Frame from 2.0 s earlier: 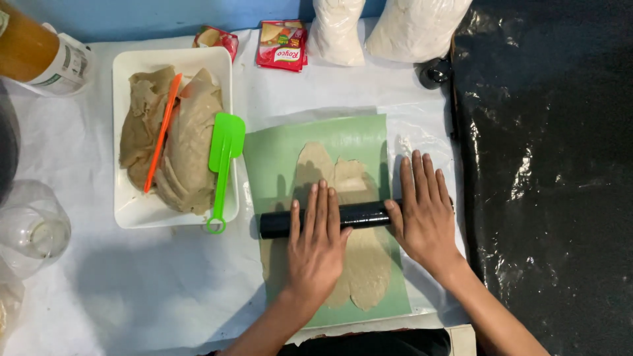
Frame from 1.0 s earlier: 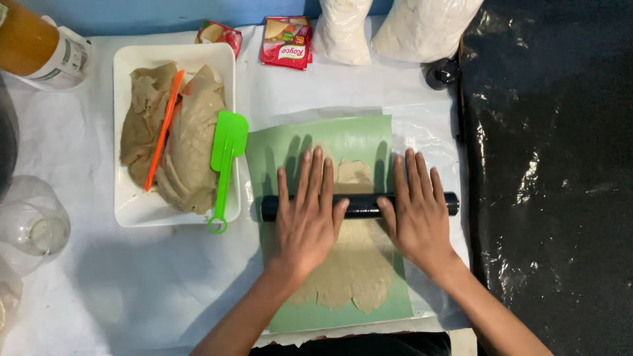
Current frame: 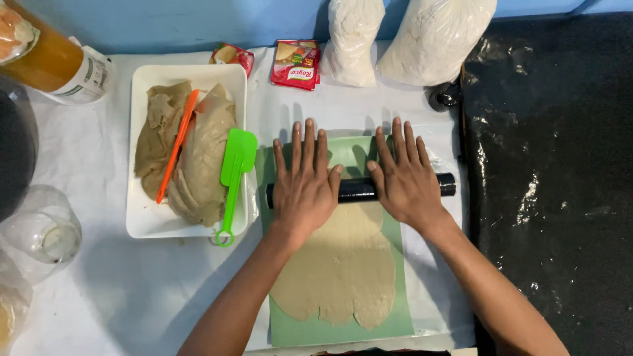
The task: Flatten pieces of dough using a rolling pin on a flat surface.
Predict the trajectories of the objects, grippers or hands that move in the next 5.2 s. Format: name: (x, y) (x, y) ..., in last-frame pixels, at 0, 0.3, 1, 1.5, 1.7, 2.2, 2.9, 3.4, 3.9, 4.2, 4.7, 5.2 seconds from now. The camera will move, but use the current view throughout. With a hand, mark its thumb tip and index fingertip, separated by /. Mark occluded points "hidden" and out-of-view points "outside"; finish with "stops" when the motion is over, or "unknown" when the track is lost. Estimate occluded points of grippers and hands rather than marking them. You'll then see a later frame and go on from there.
black rolling pin: (361, 190) (361, 202) (360, 175) (360, 196) (359, 188) (361, 155) (363, 166) (363, 202) (365, 201) (369, 225) (369, 242) (365, 237)
left hand: (339, 168)/(320, 131) (345, 202)/(321, 158) (339, 156)/(324, 119) (330, 217)/(322, 190) (326, 203)/(320, 170) (344, 144)/(319, 104) (349, 183)/(330, 150) (348, 236)/(333, 195) (343, 183)/(321, 144) (350, 240)/(331, 198) (347, 262)/(334, 225) (342, 256)/(332, 221)
right hand: (371, 167)/(381, 129) (371, 200)/(390, 158) (372, 149)/(385, 113) (373, 213)/(392, 169) (377, 197)/(387, 166) (384, 122)/(390, 103) (381, 129)/(390, 114) (384, 210)/(404, 171) (388, 170)/(408, 133) (396, 225)/(414, 186) (395, 254)/(414, 218) (384, 249)/(405, 206)

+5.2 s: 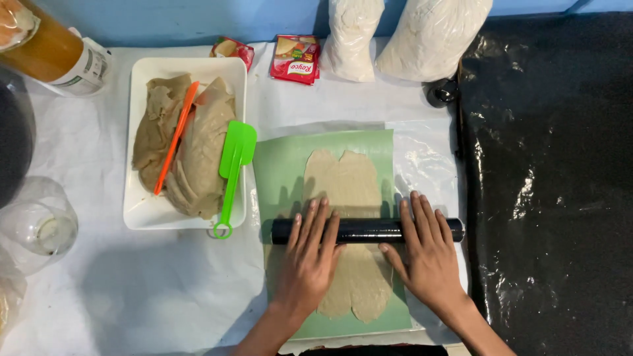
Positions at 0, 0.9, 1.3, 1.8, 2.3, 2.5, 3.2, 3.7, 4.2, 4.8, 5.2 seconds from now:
black rolling pin: (367, 230) (369, 158) (360, 174) (294, 139) (291, 183) (287, 174) (280, 169) stops
green spatula: (233, 175) (233, 175) (233, 175) (233, 175) (233, 175) (233, 175) (244, 170) (201, 209) (198, 209) (215, 202) (222, 201)
light green mat: (333, 232) (333, 232) (333, 232) (339, 230) (383, 230) (383, 234) (384, 225) stops
flattened dough sheet: (342, 245) (342, 245) (342, 245) (341, 239) (383, 239) (382, 241) (381, 231) stops
left hand: (344, 248)/(335, 213) (344, 121)/(313, 81) (354, 191)/(346, 156) (293, 187)/(261, 170) (298, 210)/(275, 195) (291, 209)/(271, 193) (246, 201)/(234, 199) (208, 230)/(198, 234) (200, 222)/(192, 241) (218, 212)/(214, 229) (222, 204)/(226, 227)
right hand: (386, 242)/(407, 199) (377, 110)/(384, 87) (427, 136)/(415, 129) (395, 146)/(398, 137) (447, 156)/(452, 134) (444, 152)/(456, 128) (284, 193)/(283, 175) (244, 197)/(259, 190) (243, 201)/(258, 193) (247, 203)/(256, 190) (250, 204)/(256, 190)

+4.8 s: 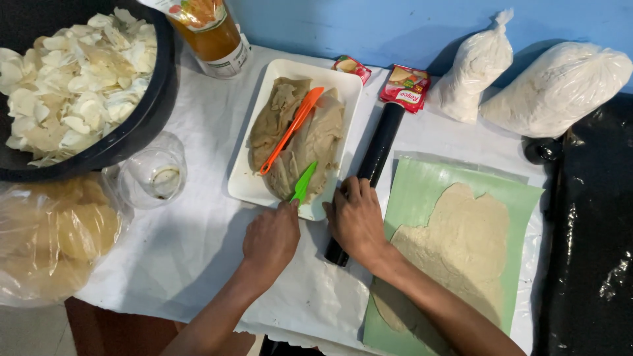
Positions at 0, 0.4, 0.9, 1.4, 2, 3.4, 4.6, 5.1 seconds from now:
black rolling pin: (365, 183) (365, 183) (365, 183) (365, 183) (365, 183) (365, 183) (376, 185) (429, 227)
green spatula: (296, 198) (301, 199) (309, 195) (314, 195) (366, 233) (390, 247) (325, 180) (325, 180)
small lump of dough: hidden (319, 180) (326, 177) (331, 169) (393, 204) (422, 222) (415, 226) (415, 226)
left hand: (298, 207)/(287, 221) (301, 201)/(296, 223) (308, 204)/(299, 216) (312, 193)/(309, 217) (363, 243)/(361, 243) (359, 278)/(389, 245) (372, 234)/(353, 206) (375, 235)/(395, 211)
right hand: (326, 206)/(335, 197) (327, 208)/(335, 197) (328, 208)/(335, 197) (328, 209)/(336, 200) (450, 211)/(446, 201) (528, 203)/(534, 188) (541, 211)/(525, 187) (588, 214)/(597, 193)

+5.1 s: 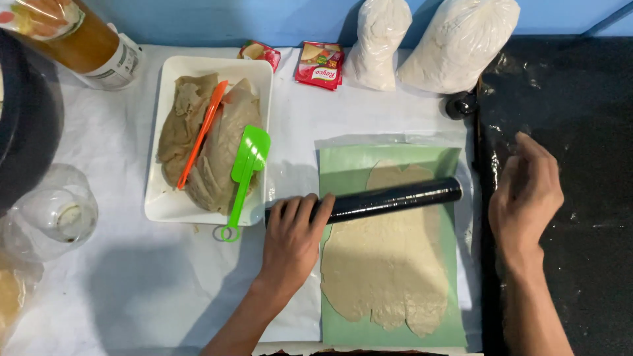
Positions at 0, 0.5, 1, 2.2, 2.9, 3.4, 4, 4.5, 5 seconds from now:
black rolling pin: (364, 204) (374, 207) (373, 176) (377, 198) (384, 195) (382, 172) (379, 218) (382, 210) (381, 221)
left hand: (313, 224)/(326, 196) (352, 220)/(341, 181) (356, 157)/(336, 121) (357, 187)/(347, 146) (358, 188)/(347, 151) (362, 145)/(346, 112) (342, 233)/(342, 204) (359, 205)/(347, 164) (331, 235)/(333, 209)
right hand: (501, 161)/(505, 139) (392, 211)/(405, 174) (398, 139)/(423, 106) (403, 168)/(424, 132) (395, 190)/(413, 155) (416, 122)/(434, 98) (395, 219)/(410, 194) (397, 192)/(411, 154) (389, 230)/(415, 192)

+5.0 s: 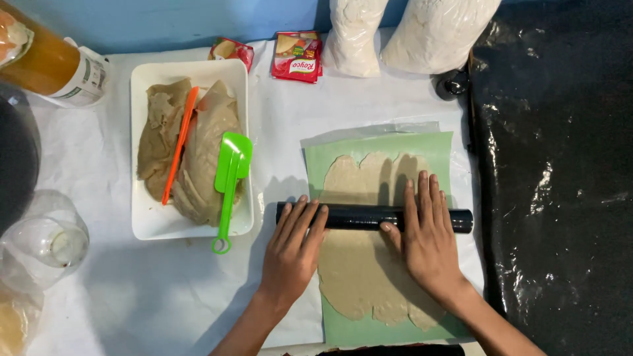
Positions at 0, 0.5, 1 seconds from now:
black rolling pin: (374, 218) (381, 185) (374, 199)
left hand: (324, 236)/(324, 209) (346, 171)/(331, 133) (333, 214)/(323, 182)
right hand: (384, 225)/(409, 183) (390, 152)/(411, 112) (381, 210)/(398, 167)

